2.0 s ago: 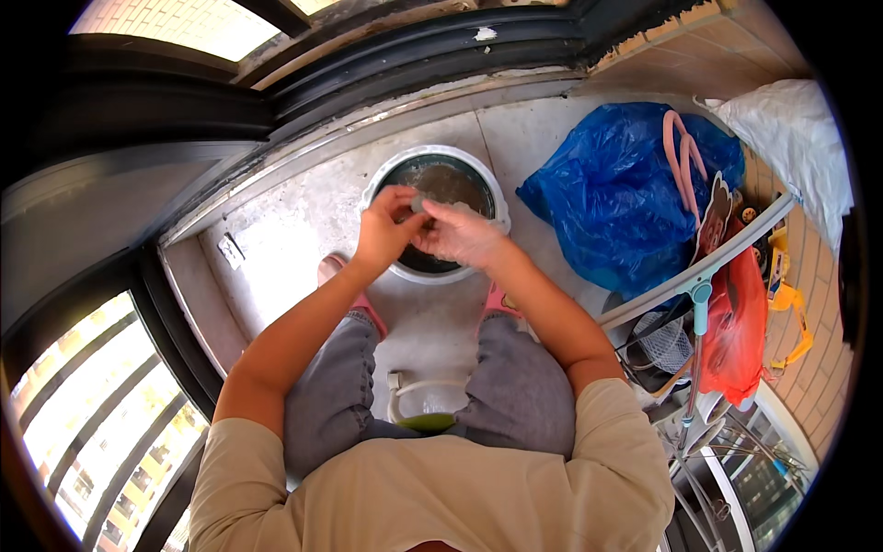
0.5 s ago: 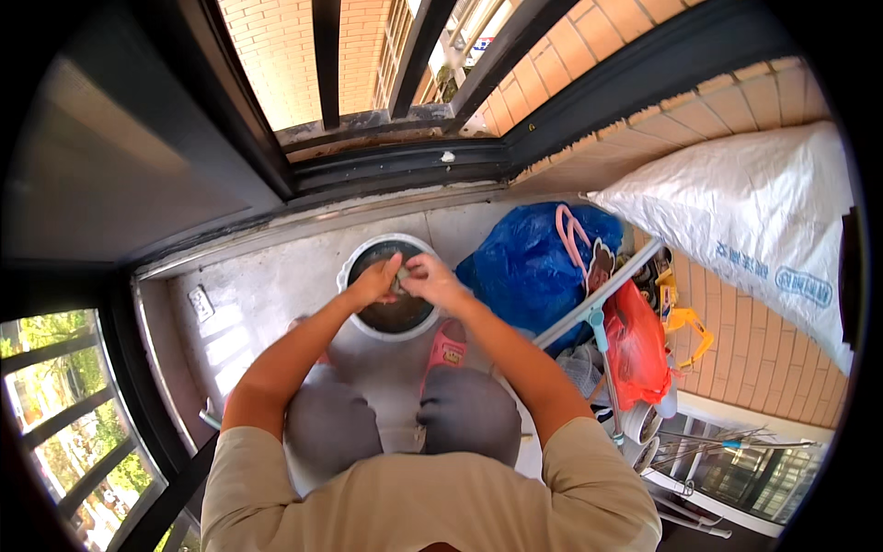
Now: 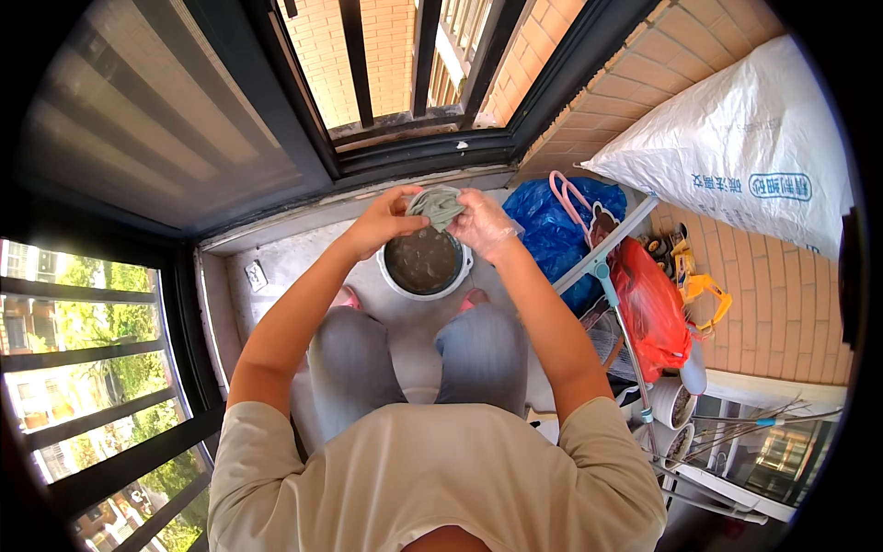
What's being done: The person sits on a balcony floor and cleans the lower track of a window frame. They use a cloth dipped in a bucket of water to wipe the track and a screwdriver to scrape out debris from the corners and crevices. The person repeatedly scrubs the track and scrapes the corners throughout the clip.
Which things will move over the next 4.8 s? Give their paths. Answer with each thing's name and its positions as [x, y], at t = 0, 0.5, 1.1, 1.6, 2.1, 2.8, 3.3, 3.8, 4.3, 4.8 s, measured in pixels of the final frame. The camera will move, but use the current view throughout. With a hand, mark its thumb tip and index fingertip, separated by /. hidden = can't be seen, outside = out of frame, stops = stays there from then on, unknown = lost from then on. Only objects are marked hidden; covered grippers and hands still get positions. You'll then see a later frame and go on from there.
gray-green cloth: [436, 207] [415, 225] [437, 210] [498, 232] [463, 199] [458, 203] [466, 156] [495, 189] [448, 167] [452, 163]
left hand: [424, 218]/[428, 196] [371, 197]/[375, 184] [354, 206]/[363, 203] [474, 209]/[473, 192] [459, 205]/[447, 202] [417, 196]/[422, 167] [445, 193]/[448, 177] [444, 242]/[445, 239] [390, 177]/[389, 180] [399, 165]/[397, 161]
right hand: [461, 196]/[451, 194] [465, 217]/[458, 214] [527, 199]/[527, 176] [492, 205]/[497, 194] [477, 205]/[483, 209] [480, 188]/[476, 175] [472, 130]/[473, 118] [528, 146]/[524, 138] [515, 151]/[519, 146] [509, 156]/[510, 153]

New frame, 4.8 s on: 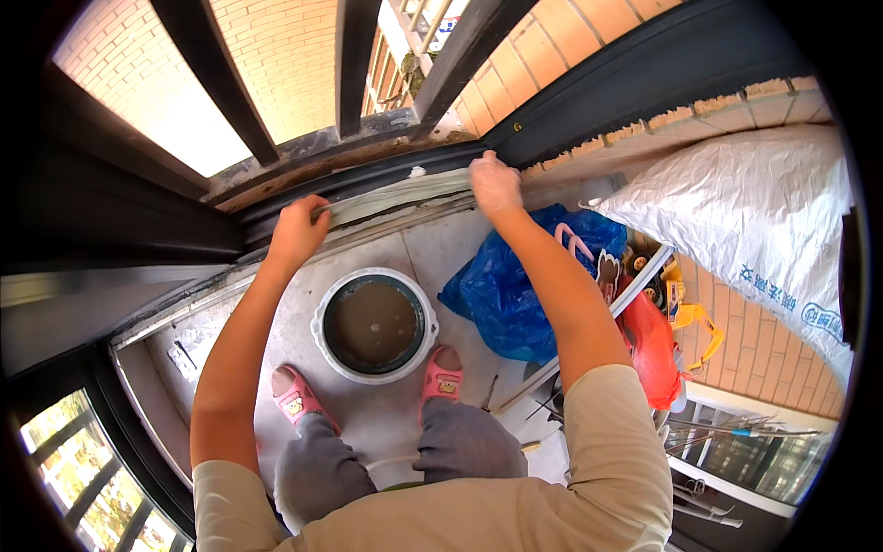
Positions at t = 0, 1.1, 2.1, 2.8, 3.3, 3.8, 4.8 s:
gray-green cloth: [402, 195] [375, 170] [420, 189] [427, 188] stops
black and yellow screwdriver: [487, 402] [487, 402] [585, 391] [533, 158] [532, 161] [532, 164] [482, 216]
left hand: [326, 212]/[323, 203] [301, 196]/[298, 187] [363, 212]/[361, 202] [367, 213]/[375, 205] [375, 212]/[379, 205] [377, 210]/[381, 203] [379, 220]/[378, 202]
right hand: [481, 174]/[482, 169] [578, 433]/[575, 434] [603, 414]/[623, 390] [503, 153]/[514, 144] [502, 157]/[515, 145] [497, 157]/[510, 146] [464, 219]/[473, 192]

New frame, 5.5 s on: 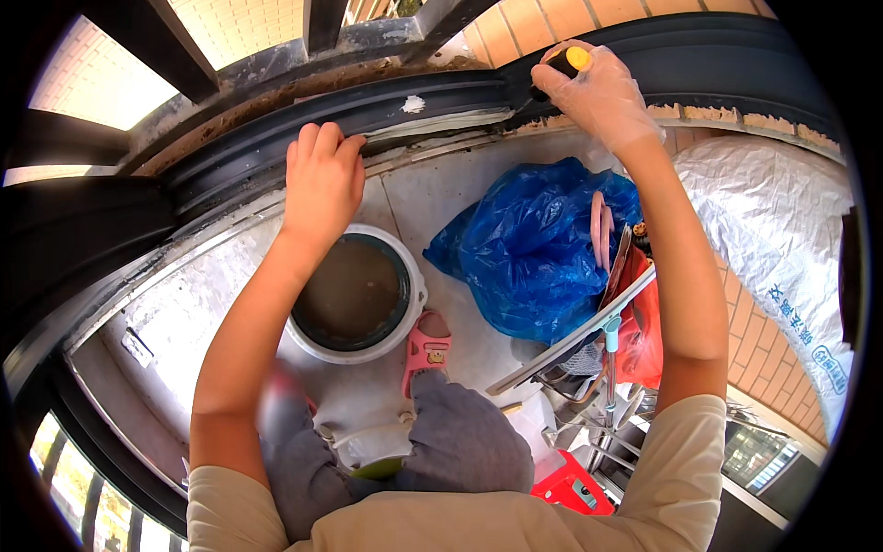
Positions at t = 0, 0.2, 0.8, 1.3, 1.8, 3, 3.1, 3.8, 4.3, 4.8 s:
gray-green cloth: [430, 126] [429, 124] [427, 125] [431, 125] [400, 136] [441, 122] [440, 122] [435, 126] stops
black and yellow screwdriver: [544, 86] [541, 84] [535, 84] [528, 66] [473, 54] [531, 162] [520, 163] [506, 159] [523, 167] [518, 161]
left hand: [355, 161]/[362, 141] [355, 160]/[361, 141] [354, 158]/[362, 140] [354, 158]/[362, 140] [315, 166]/[304, 161] [372, 170]/[374, 133] [371, 169]/[375, 133] [370, 165]/[375, 132] stops
right hand: [534, 69]/[569, 65] [531, 70]/[554, 67] [531, 79]/[543, 68] [519, 64]/[539, 55] [463, 56]/[490, 55] [517, 177]/[535, 155] [508, 178]/[525, 157] [489, 174]/[502, 154] [501, 183]/[521, 159] [503, 168]/[518, 147]

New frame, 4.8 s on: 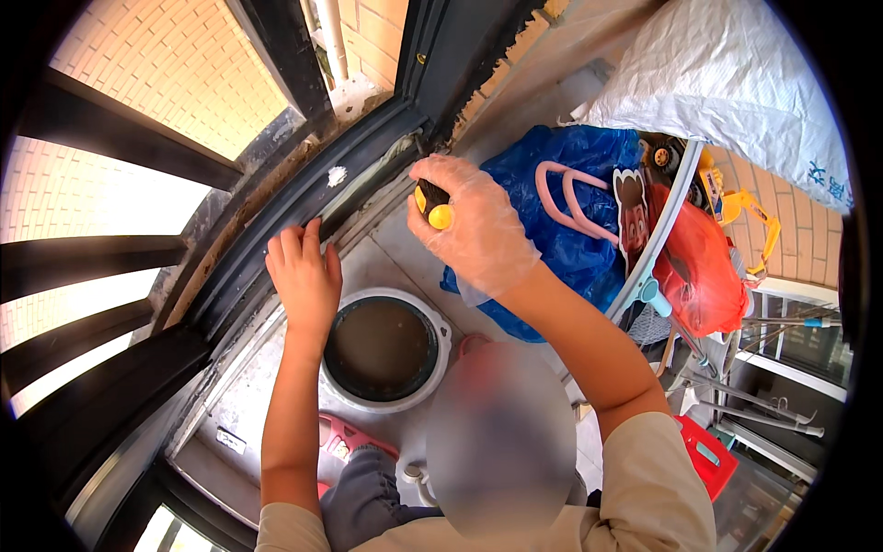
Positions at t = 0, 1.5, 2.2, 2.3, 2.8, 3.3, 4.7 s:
gray-green cloth: [364, 181] [352, 192] [318, 221] [317, 222] [337, 201] [320, 224] [297, 243]
black and yellow screwdriver: [428, 186] [378, 124] [358, 123] [366, 120] [413, 177] [405, 210] [413, 163]
left hand: [328, 247]/[316, 220] [328, 244]/[319, 219] [289, 278]/[280, 261] [286, 280]/[278, 264] [310, 264]/[308, 242] [270, 292]/[272, 268] [251, 318]/[253, 296]
right hand: [416, 202]/[419, 174] [370, 145]/[392, 123] [329, 86]/[357, 84] [343, 81]/[367, 79] [411, 192]/[409, 164] [431, 239]/[415, 213] [446, 159]/[429, 137]

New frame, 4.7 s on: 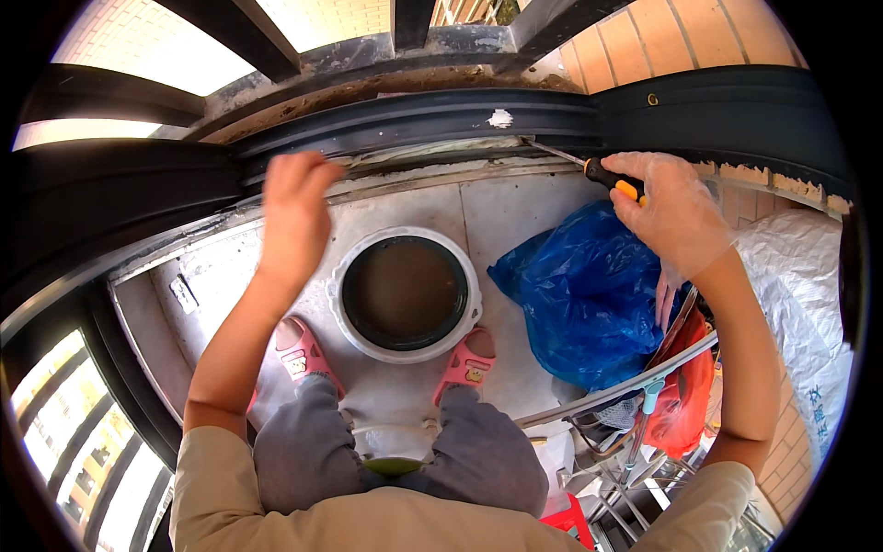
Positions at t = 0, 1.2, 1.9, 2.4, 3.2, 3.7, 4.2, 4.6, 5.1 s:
gray-green cloth: [425, 149] [286, 209] [297, 195] [303, 195] [292, 197] [288, 200] [291, 201] [288, 201] [282, 199]
black and yellow screwdriver: [590, 168] [429, 230] [402, 200] [323, 202] [314, 174] [313, 172] [294, 172] [305, 167] [299, 177]
left hand: [316, 190]/[340, 169] [257, 274]/[247, 242] [258, 209]/[266, 191] [268, 201]/[259, 217] [259, 199]/[251, 217] [250, 207]/[240, 221] [250, 209]/[246, 217] [251, 208]/[244, 218] [285, 236]/[260, 197]
right hand: [623, 190]/[616, 160] [479, 258]/[456, 218] [436, 229]/[418, 190] [363, 220]/[342, 190] [352, 182]/[334, 160] [349, 178]/[334, 156] [340, 163]/[316, 159] [352, 162]/[314, 158] [355, 167]/[316, 172]

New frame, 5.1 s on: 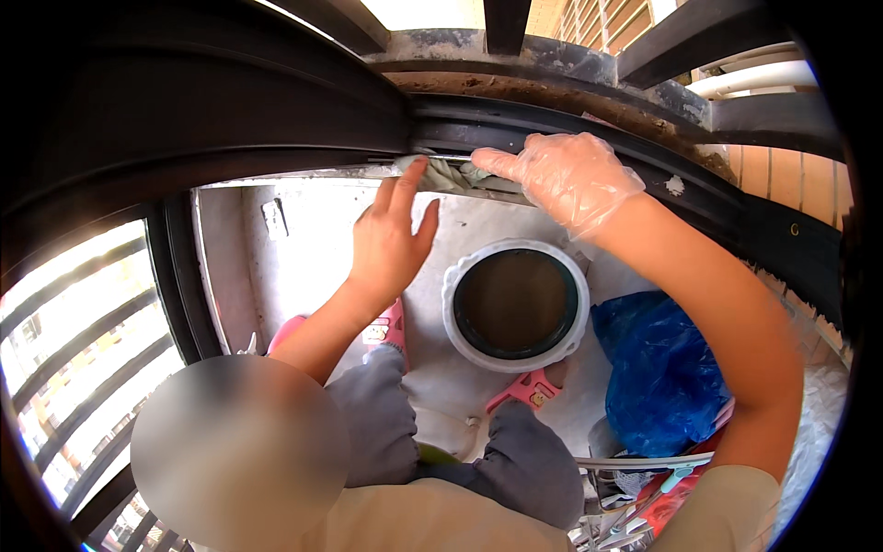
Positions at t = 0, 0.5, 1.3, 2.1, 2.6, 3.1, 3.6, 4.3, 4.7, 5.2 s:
gray-green cloth: [444, 172] [472, 173] [462, 175] [450, 170] [461, 170] [460, 171] [457, 172] [461, 173] [468, 174] [461, 171]
black and yellow screwdriver: [473, 159] [519, 162] [533, 169] [492, 164] [519, 166] [478, 154] [468, 150] [468, 150] [484, 168] [506, 166]
left hand: [432, 210]/[421, 162] [454, 218]/[452, 163] [425, 184]/[420, 179] [412, 164]/[398, 179] [416, 154]/[413, 170] [423, 167]/[418, 171] [423, 172]/[425, 179] [442, 174]/[447, 185] [445, 180]/[441, 190] [425, 195]/[417, 153]
right hand: [537, 175]/[492, 161] [594, 190]/[534, 162] [589, 215]/[536, 158] [566, 186]/[504, 153] [583, 195]/[523, 157] [553, 163]/[487, 146] [540, 160]/[482, 150] [550, 163]/[491, 153] [542, 199]/[504, 170] [576, 182]/[516, 159]

